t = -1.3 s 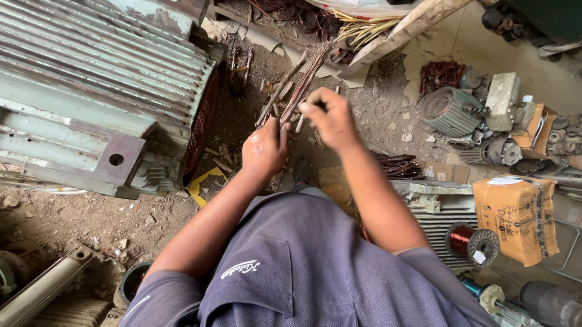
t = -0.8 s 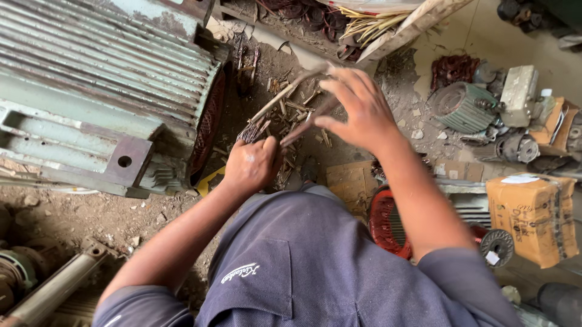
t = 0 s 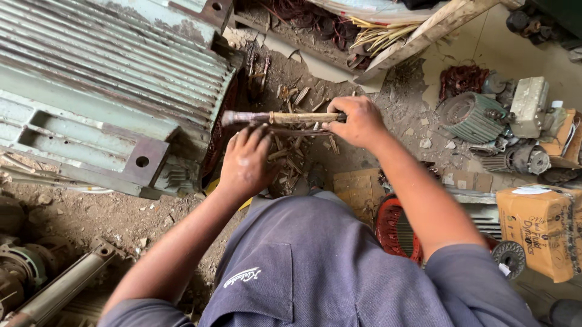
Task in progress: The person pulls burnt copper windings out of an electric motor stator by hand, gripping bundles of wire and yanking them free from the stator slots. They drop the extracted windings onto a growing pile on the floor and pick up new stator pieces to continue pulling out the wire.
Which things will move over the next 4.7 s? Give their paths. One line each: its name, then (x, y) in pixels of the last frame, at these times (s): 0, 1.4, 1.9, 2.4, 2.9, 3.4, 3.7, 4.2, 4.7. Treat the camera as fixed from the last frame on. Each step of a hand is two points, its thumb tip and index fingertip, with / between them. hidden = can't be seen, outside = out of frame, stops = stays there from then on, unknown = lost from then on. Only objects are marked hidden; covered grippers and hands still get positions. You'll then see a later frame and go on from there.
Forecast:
bundle of burnt copper windings: (282, 121) (273, 83) (277, 93) (282, 97) (289, 79) (300, 74) (307, 58) (255, 67) (259, 20)
left hand: (280, 161)/(265, 134) (256, 41)/(247, 37) (260, 47)/(250, 39) (268, 45)/(274, 54) (261, 69)/(291, 85) (289, 149)/(298, 138) (294, 145)/(293, 130) (218, 177)/(207, 190) (271, 122)/(265, 114)
right hand: (325, 124)/(333, 115) (294, 87)/(300, 85) (293, 96)/(297, 91) (295, 102)/(300, 97) (301, 100)/(303, 87) (305, 93)/(303, 86) (313, 86)/(311, 78) (346, 66)/(341, 55) outside

